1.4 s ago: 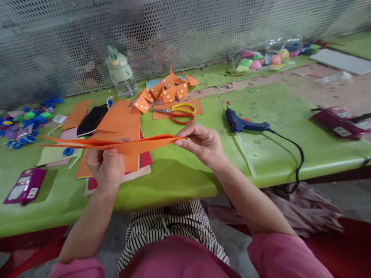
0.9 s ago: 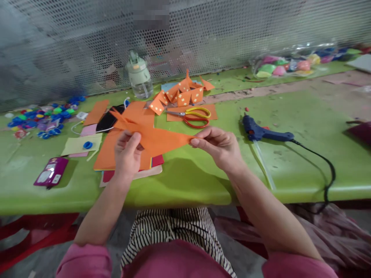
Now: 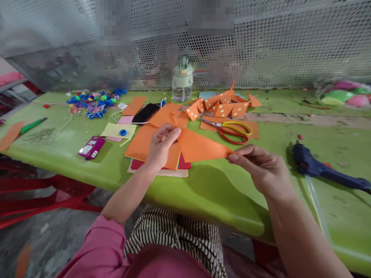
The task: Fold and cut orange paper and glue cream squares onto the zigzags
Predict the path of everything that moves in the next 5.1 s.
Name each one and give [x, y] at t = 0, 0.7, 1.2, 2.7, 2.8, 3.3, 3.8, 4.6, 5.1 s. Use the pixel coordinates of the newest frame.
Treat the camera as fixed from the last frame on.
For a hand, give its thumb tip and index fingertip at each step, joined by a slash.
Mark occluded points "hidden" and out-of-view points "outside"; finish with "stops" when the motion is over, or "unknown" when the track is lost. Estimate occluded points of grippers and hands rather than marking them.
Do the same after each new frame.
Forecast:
folded plain orange paper: [198, 145] [196, 143] [195, 144] [201, 135] [198, 134] [206, 139] [195, 135] [187, 162] [198, 167]
left hand: [181, 128]/[178, 134] [176, 125]/[177, 126] [177, 125]/[173, 128] [205, 137]/[204, 136] [199, 136]/[200, 136] [207, 144]/[213, 146] [202, 145]/[201, 138] [188, 166]/[192, 164] [200, 158]/[197, 160]
right hand: [227, 157]/[232, 156] [227, 155]/[232, 155] [228, 155]/[234, 155] [229, 149]/[230, 152] [226, 150]/[228, 152] [210, 162]/[208, 158] [228, 154]/[226, 158] [212, 177]/[215, 173] [210, 184]/[215, 184]

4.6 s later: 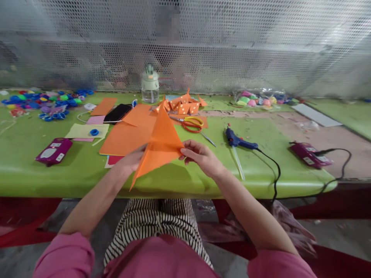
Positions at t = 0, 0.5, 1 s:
folded plain orange paper: [162, 144] [170, 147] [173, 146]
left hand: [163, 148]/[165, 146] [170, 139]/[169, 142] [174, 140]/[173, 140]
right hand: [180, 149]/[182, 149] [179, 157]/[183, 159] [236, 144]/[236, 144]

